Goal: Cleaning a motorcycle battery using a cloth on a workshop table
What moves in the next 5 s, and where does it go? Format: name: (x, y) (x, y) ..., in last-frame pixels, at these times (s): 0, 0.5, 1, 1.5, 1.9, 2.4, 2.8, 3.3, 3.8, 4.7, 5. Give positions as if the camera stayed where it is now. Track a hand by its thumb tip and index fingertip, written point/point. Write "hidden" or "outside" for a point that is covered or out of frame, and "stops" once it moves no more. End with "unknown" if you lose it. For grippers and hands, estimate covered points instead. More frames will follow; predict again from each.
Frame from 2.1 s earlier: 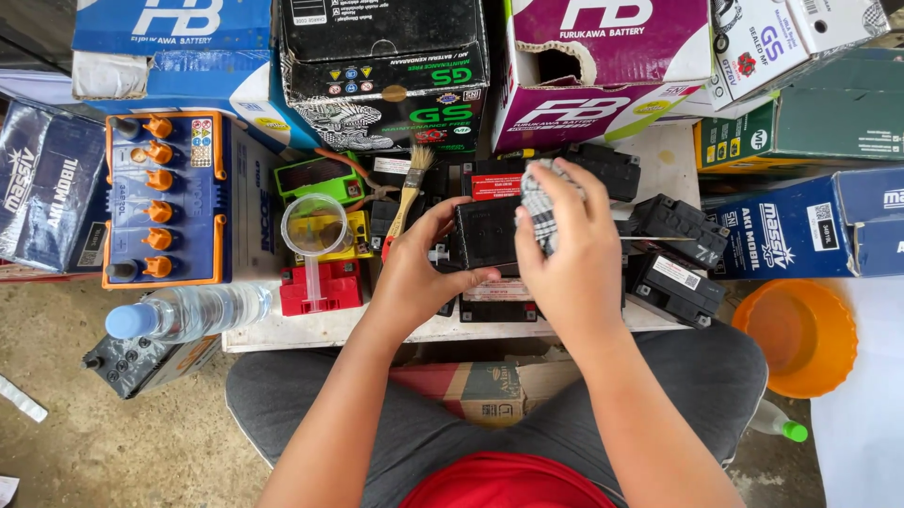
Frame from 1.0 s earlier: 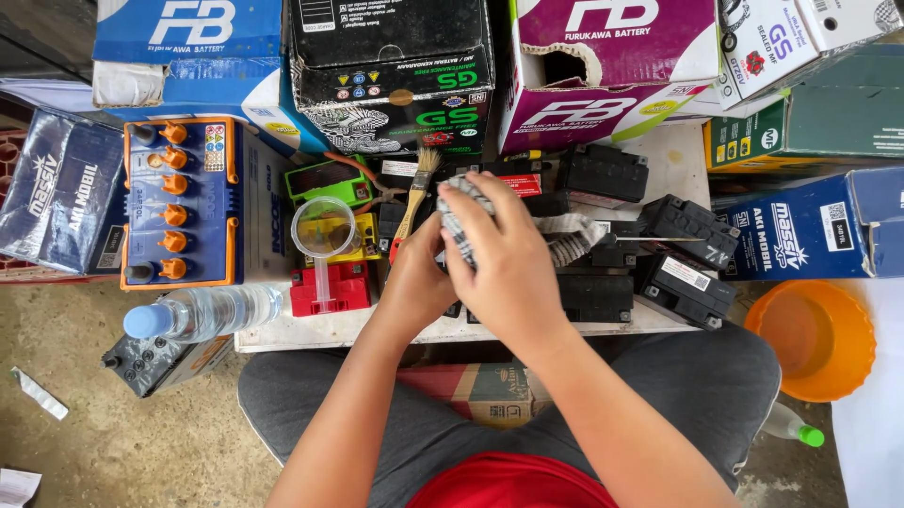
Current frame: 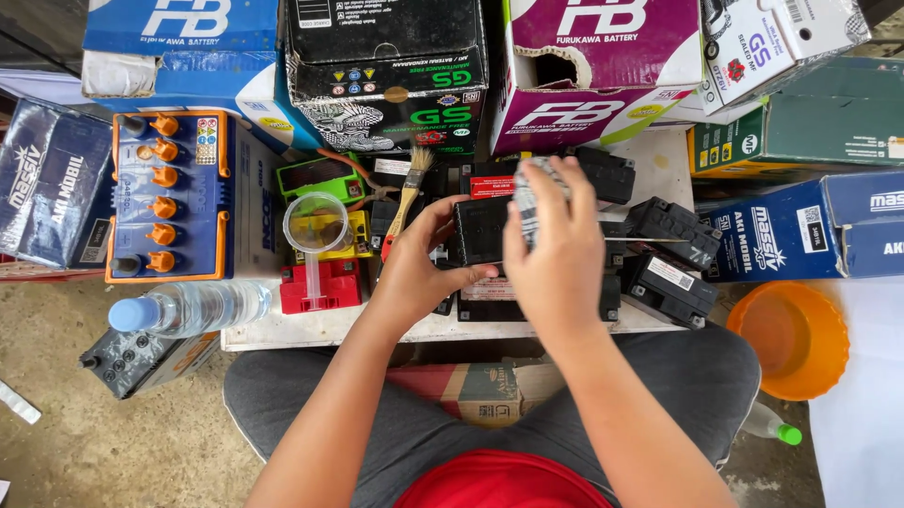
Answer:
black motorcycle battery with red and white warning label: (497, 231) (497, 230) (510, 225) (500, 230) (499, 231) (509, 228) (501, 230) (501, 231) (527, 226) (528, 223) (508, 223)
grey checkered cloth: (538, 200) (522, 203) (453, 224) (530, 201) (511, 211) (467, 228) (569, 200) (522, 214) (582, 210) (579, 210) (566, 206)
left hand: (492, 275)/(466, 199) (491, 276)/(466, 200) (483, 272)/(463, 203) (493, 275)/(464, 200) (489, 274)/(463, 201) (483, 268)/(462, 200) (495, 275)/(465, 201) (496, 274)/(465, 199) (537, 276)/(527, 175) (543, 267)/(526, 184) (514, 269)/(484, 187)
right hand: (517, 206)/(526, 167) (499, 208)/(511, 168) (429, 237)/(424, 202) (511, 207)/(522, 167) (490, 220)/(498, 179) (446, 241)/(442, 200) (551, 199)/(573, 161) (501, 225)/(510, 184) (580, 198)/(592, 166) (557, 215)/(583, 170) (544, 211)/(566, 167)

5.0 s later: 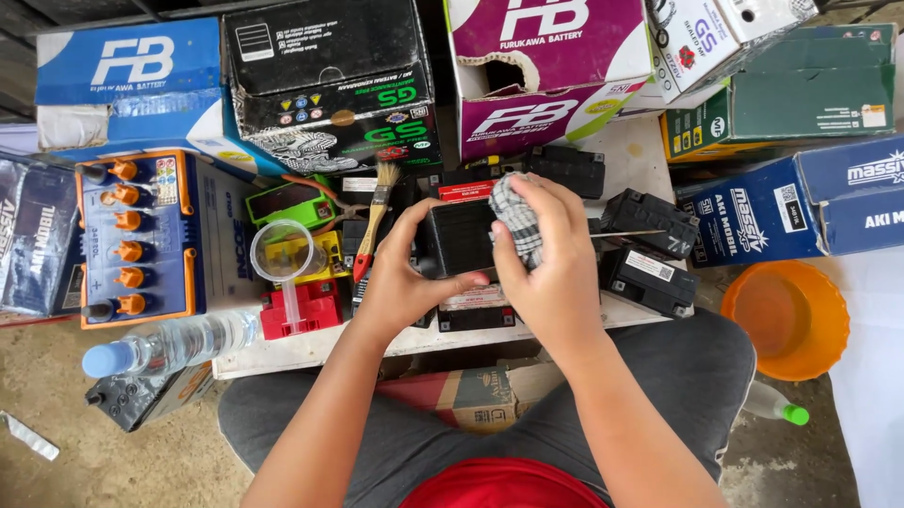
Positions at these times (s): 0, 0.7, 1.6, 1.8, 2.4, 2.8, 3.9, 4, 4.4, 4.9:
grey checkered cloth: (520, 217) (465, 219) (489, 211) (450, 220) (483, 211) (422, 224) (423, 228) (457, 215) (553, 211) (542, 223)
left hand: (482, 281)/(444, 202) (469, 280)/(434, 206) (478, 287)/(438, 210) (467, 278)/(432, 210) (475, 285)/(435, 210) (463, 281)/(436, 218) (467, 278)/(437, 215) (468, 283)/(432, 210) (476, 284)/(435, 213) (475, 280)/(434, 208)
right hand: (499, 224)/(514, 178) (451, 234)/(444, 190) (484, 215)/(484, 171) (440, 228)/(433, 185) (477, 216)/(480, 170) (407, 244)/(396, 199) (415, 235)/(400, 192) (450, 223)/(442, 177) (541, 208)/(558, 172) (535, 223)/(555, 187)

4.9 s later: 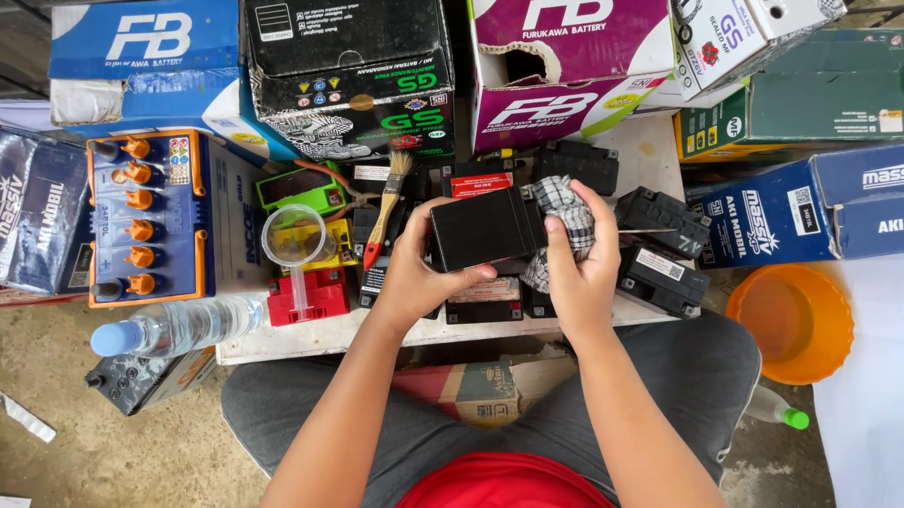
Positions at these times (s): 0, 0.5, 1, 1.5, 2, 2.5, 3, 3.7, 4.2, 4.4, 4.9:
black motorcycle battery with red and white warning label: (484, 230) (490, 228) (495, 214) (498, 215) (496, 216) (493, 213) (485, 215) (495, 217) (490, 220) stops
grey checkered cloth: (562, 219) (565, 217) (563, 207) (564, 207) (545, 171) (505, 247) (486, 181) (451, 222) (450, 199) (454, 238) (457, 186)
left hand: (491, 275)/(451, 201) (501, 243)/(460, 187) (486, 193)/(459, 151) (475, 184)/(455, 152) (491, 295)/(450, 153) (486, 284)/(464, 166) (480, 285)/(455, 165) (473, 280)/(453, 170) (471, 293)/(452, 175) (471, 290)/(451, 176) (488, 291)/(449, 172)
right hand: (555, 219)/(578, 183) (558, 214)/(578, 178) (548, 203)/(575, 167) (550, 205)/(580, 172) (513, 179)/(548, 134) (484, 264)/(492, 227) (468, 190)/(479, 147) (434, 239)/(430, 205) (432, 209)/(431, 176) (440, 256)/(434, 224) (440, 198)/(444, 159)

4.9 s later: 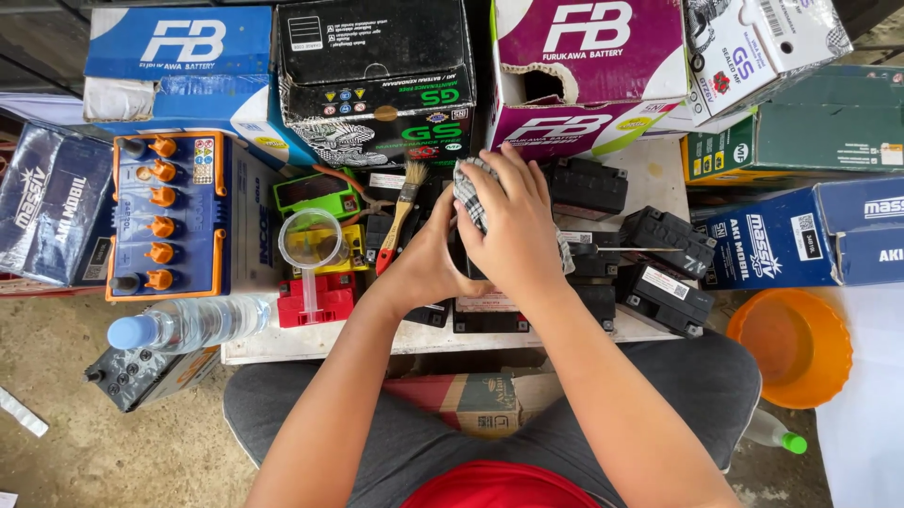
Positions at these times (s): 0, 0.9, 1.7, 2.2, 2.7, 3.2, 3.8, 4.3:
grey checkered cloth: (475, 193) (480, 215) (478, 234) (479, 196) (523, 245) (524, 221) (484, 212) (506, 247)
right hand: (458, 205)/(463, 167) (461, 230)/(468, 188) (458, 258)/(463, 211) (456, 204)/(474, 163) (506, 258)/(514, 220) (510, 226)/(510, 192) (467, 218)/(467, 186) (492, 261)/(489, 233)

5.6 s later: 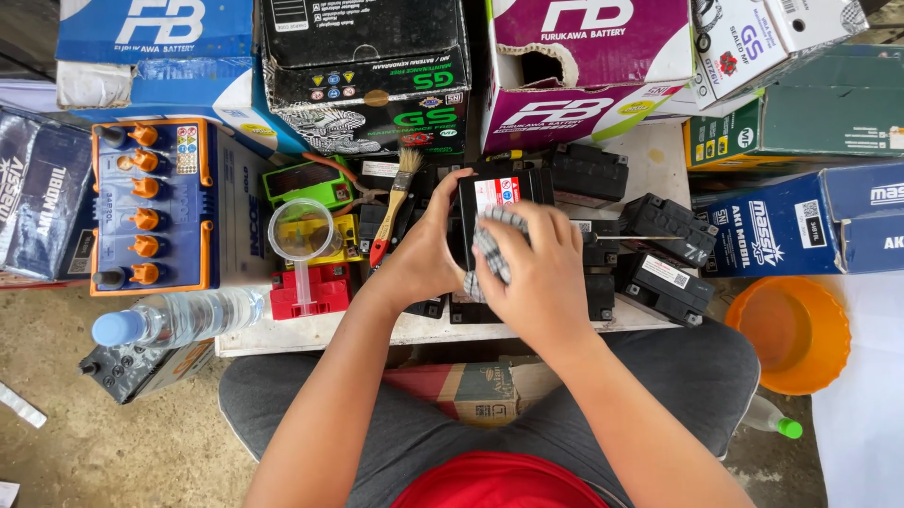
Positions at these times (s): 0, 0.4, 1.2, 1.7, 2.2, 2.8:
grey checkered cloth: (494, 246) (473, 242) (532, 245) (496, 208) (505, 240) (478, 242)
right hand: (483, 250)/(485, 225) (461, 258)/(456, 227) (516, 247)/(517, 225) (484, 204)/(490, 184) (492, 243)/(494, 218) (466, 254)/(467, 225)

